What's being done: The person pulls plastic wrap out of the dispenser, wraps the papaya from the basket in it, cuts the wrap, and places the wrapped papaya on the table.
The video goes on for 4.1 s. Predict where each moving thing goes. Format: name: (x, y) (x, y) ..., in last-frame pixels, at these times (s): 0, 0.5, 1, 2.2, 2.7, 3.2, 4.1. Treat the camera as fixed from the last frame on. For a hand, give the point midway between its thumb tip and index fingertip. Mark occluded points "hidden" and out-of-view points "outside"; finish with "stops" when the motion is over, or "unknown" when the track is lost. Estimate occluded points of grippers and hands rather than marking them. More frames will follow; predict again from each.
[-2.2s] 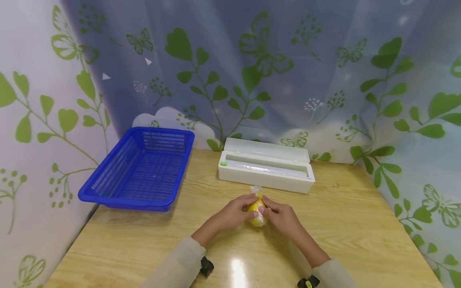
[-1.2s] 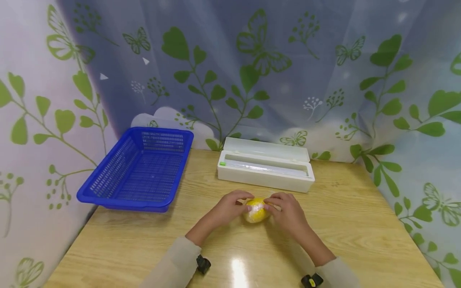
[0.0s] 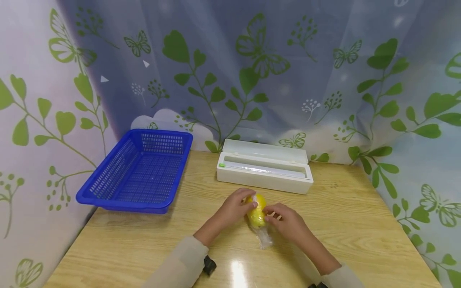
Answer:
right hand: (262, 212) (260, 224) (253, 239) (257, 224) (257, 212) (260, 205) (257, 198)

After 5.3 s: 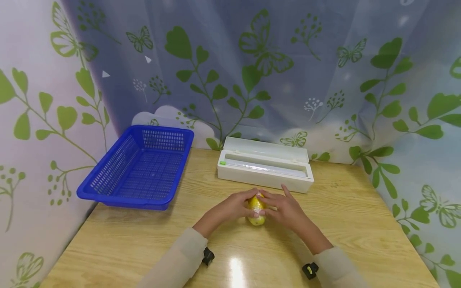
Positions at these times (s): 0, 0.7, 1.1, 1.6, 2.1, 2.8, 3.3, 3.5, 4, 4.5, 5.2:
left hand: (259, 198) (259, 197) (259, 195) (258, 193) (259, 193) (251, 194) (245, 196) (247, 199) (246, 199) (253, 197) (255, 201)

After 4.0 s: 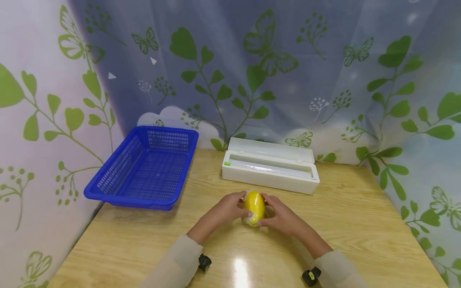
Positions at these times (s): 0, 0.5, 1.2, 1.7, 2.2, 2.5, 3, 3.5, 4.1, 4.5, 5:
left hand: (251, 200) (258, 198) (260, 202) (254, 203) (253, 204) (252, 207) (252, 208) (251, 203) (249, 201) (247, 200) (248, 205)

